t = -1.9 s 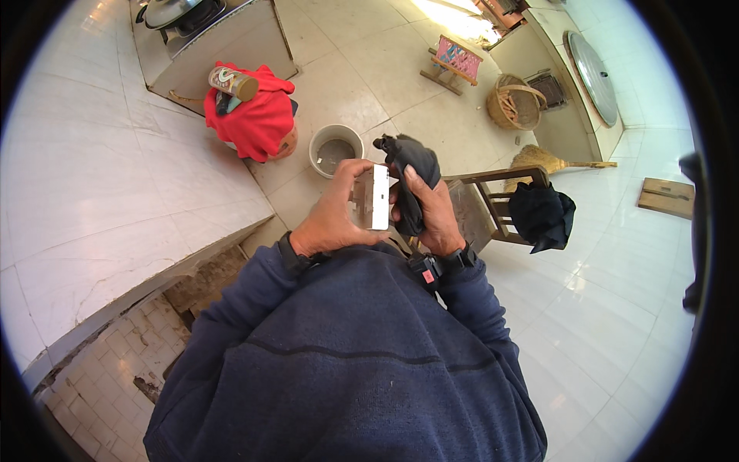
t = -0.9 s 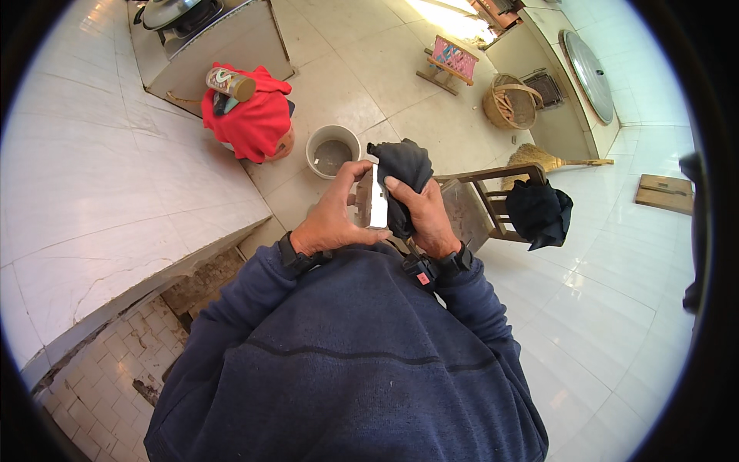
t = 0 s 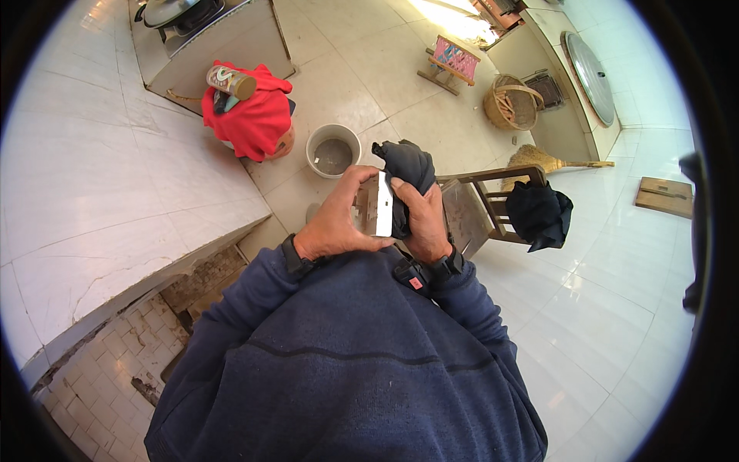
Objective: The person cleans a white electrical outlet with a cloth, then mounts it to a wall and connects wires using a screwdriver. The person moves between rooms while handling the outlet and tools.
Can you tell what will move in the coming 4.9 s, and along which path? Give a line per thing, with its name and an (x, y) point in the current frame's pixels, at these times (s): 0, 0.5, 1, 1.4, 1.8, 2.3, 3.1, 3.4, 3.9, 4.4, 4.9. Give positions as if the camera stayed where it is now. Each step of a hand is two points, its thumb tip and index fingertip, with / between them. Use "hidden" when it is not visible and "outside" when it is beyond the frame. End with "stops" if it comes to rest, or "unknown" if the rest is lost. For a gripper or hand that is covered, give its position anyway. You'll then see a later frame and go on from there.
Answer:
white outlet cover: (378, 204) (372, 191) (379, 206) (361, 176) (377, 201) (372, 183) (360, 173) (378, 198) (385, 178) (410, 190) (411, 195)
dark grey cleaning cloth: (406, 173) (408, 172) (403, 161) (404, 156) (391, 140) (396, 155) (398, 154) (396, 130) (425, 174) (451, 180) (450, 185)
left hand: (386, 244)/(379, 169) (384, 232)/(376, 157) (385, 243)/(391, 175) (375, 208)/(360, 148) (383, 232)/(380, 168) (373, 203)/(371, 149) (374, 206)/(369, 138) (382, 237)/(390, 161) (386, 213)/(388, 141) (403, 228)/(376, 127) (413, 242)/(380, 140)
right hand: (395, 182)/(388, 158) (405, 181)/(388, 170) (392, 163)/(385, 150) (405, 165)/(392, 153) (386, 151)/(380, 147) (383, 169)/(383, 141) (390, 178)/(389, 141) (398, 133)/(390, 123) (425, 169)/(410, 161) (438, 188)/(430, 171) (439, 192)/(426, 181)

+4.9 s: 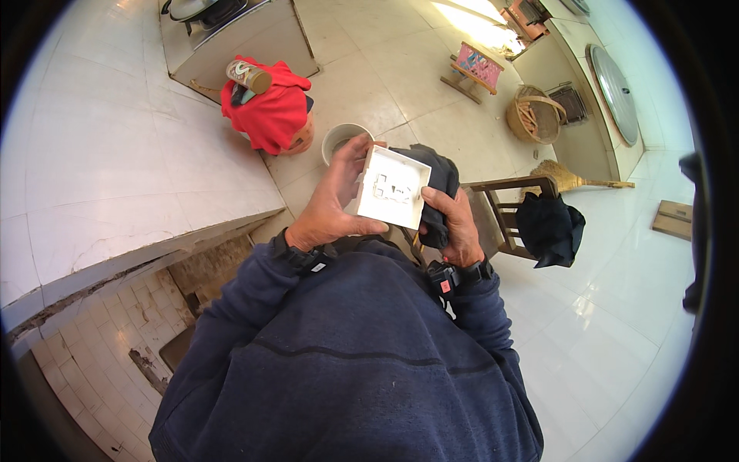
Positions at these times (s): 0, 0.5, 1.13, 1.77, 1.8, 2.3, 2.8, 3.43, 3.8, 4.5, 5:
white outlet cover: (394, 188) (387, 174) (384, 199) (352, 168) (351, 167) (353, 157) (364, 183) (365, 195) (376, 206) (393, 199) (304, 210)
dark grey cleaning cloth: (438, 182) (432, 177) (406, 156) (410, 161) (411, 160) (408, 162) (399, 150) (440, 231) (474, 245) (471, 231) (471, 231)
left hand: (386, 234)/(366, 133) (405, 216)/(384, 139) (390, 224)/(397, 162) (315, 151)/(363, 128) (308, 143)/(362, 127) (332, 133)/(351, 130) (360, 150)/(369, 145) (361, 172)/(370, 174) (372, 187)/(380, 191) (365, 191)/(384, 207) (254, 212)/(287, 209)
right hand: (424, 188)/(414, 177) (447, 168)/(421, 164) (399, 169)/(400, 146) (412, 156)/(398, 149) (414, 156)/(401, 146) (402, 170)/(401, 142) (385, 172)/(392, 138) (446, 226)/(455, 223) (485, 240)/(479, 244) (412, 210)/(414, 187) (328, 210)/(331, 192)

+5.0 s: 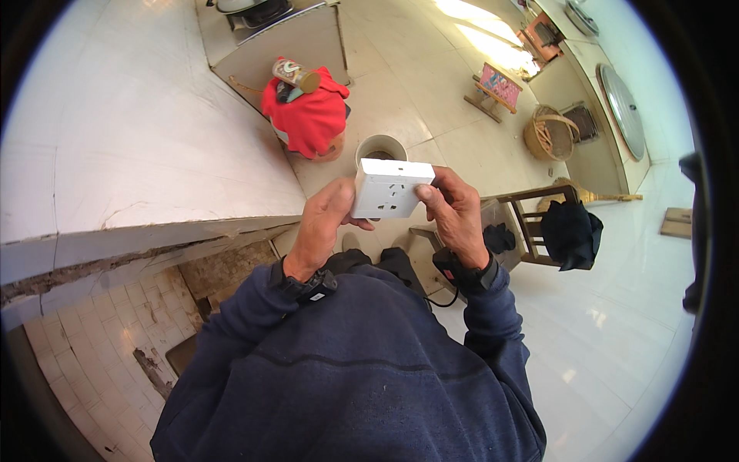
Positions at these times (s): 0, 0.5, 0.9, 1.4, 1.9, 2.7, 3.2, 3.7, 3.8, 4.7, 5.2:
white outlet cover: (391, 188) (348, 194) (359, 202) (356, 199) (362, 197) (367, 187) (363, 210) (378, 194) (374, 194) (327, 196) (310, 221)
left hand: (344, 184)/(371, 187) (328, 221)/(332, 194) (342, 225)/(346, 198) (352, 226)/(337, 200) (355, 220)/(349, 200) (352, 208)/(353, 206) (328, 184)/(347, 215) (363, 220)/(362, 176) (365, 220)/(359, 177) (271, 220)/(324, 180) (276, 258)/(281, 220)
right hand: (417, 188)/(414, 175) (379, 178)/(375, 159) (367, 176)/(371, 167) (400, 133)/(373, 151) (355, 188)/(359, 150) (392, 161)/(372, 150) (386, 185)/(369, 167) (411, 167)/(382, 163) (401, 171)/(381, 160) (360, 182)/(348, 169) (335, 182)/(320, 183)

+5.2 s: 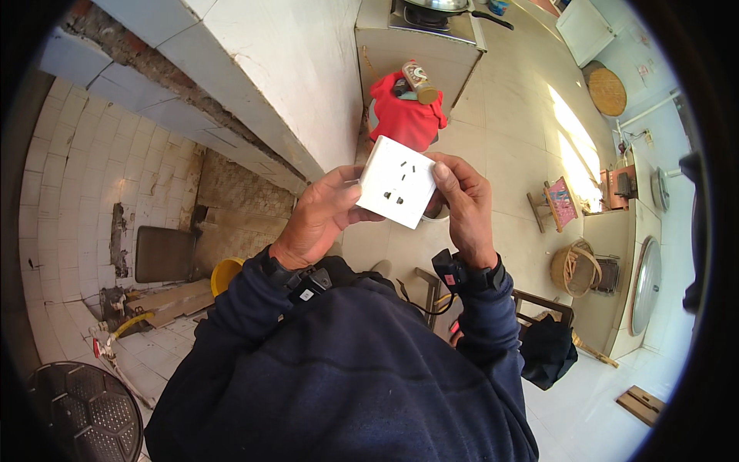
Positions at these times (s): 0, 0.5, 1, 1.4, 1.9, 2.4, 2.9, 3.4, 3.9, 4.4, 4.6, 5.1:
white outlet cover: (397, 181) (349, 167) (334, 187) (341, 190) (281, 194) (146, 141) (66, 148) (71, 165) (110, 106) (202, 42) (234, 33) (227, 47)
left hand: (354, 188)/(371, 166) (304, 183)/(321, 153) (302, 184)/(304, 151) (291, 183)/(295, 159) (253, 194)/(237, 162) (167, 173)/(115, 140) (91, 171)/(36, 145) (97, 183)/(47, 145) (217, 289)/(226, 292) (242, 310)/(251, 314) (251, 320)/(261, 323) (264, 331)/(275, 334)
right hand: (438, 165)/(421, 161) (381, 175)/(381, 147) (367, 230)/(358, 221) (376, 230)/(373, 225) (327, 220)/(314, 215) (158, 149)/(133, 115) (66, 130)/(72, 100) (94, 183)/(53, 144) (144, 149)/(88, 63) (245, 104)/outside (270, 101)/outside (260, 101)/outside

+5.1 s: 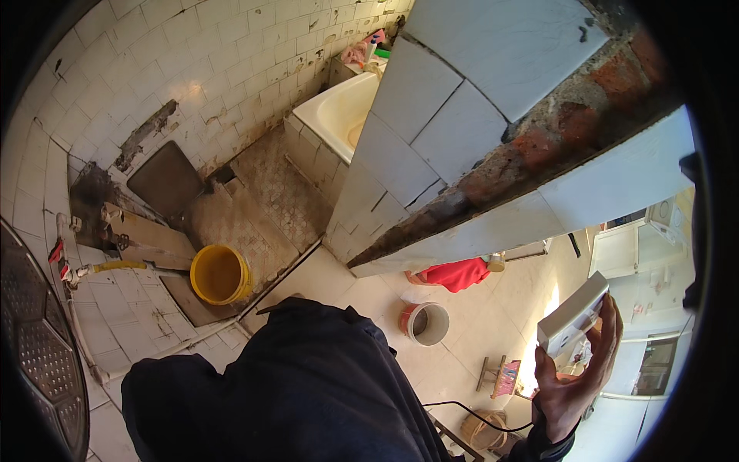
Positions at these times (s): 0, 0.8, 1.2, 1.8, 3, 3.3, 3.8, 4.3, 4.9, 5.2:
white outlet cover: (574, 316) (611, 291) hidden hidden hidden hidden hidden hidden hidden hidden
left hand: (255, 363)/(259, 368) (257, 364)/(262, 367) (271, 114)/(290, 100) unknown
right hand: (549, 349)/(610, 298) (578, 337)/(648, 267) unknown

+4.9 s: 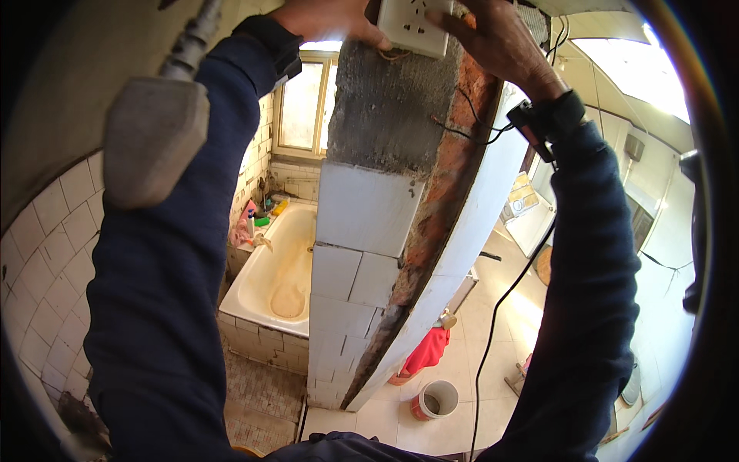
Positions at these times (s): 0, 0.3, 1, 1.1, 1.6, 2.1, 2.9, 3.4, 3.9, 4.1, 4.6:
white outlet cover: (413, 24) (416, 22) (395, 26) (395, 29) (414, 19) (408, 21) (420, 26) (413, 32) (419, 22) stops
pair of black wires: (497, 132) (497, 132) (497, 132) (497, 132) (497, 132) (497, 132) (497, 132) (497, 132) (497, 132) (497, 132) (542, 111)
left hand: (381, 45)/outside (383, 46)/outside (389, 36)/outside (389, 43)/(384, 14) (388, 50)/outside (381, 47)/outside (409, 47)/outside (402, 48)/outside (475, 104)/(469, 92) (501, 140)/(498, 109) (505, 113)/(501, 101)
right hand: (432, 7)/outside outside outside outside outside outside/(450, 9) (517, 218)/(514, 252) (513, 237)/(511, 265) (511, 287)/(503, 303) (514, 294)/(507, 303) (565, 160)/(556, 153)

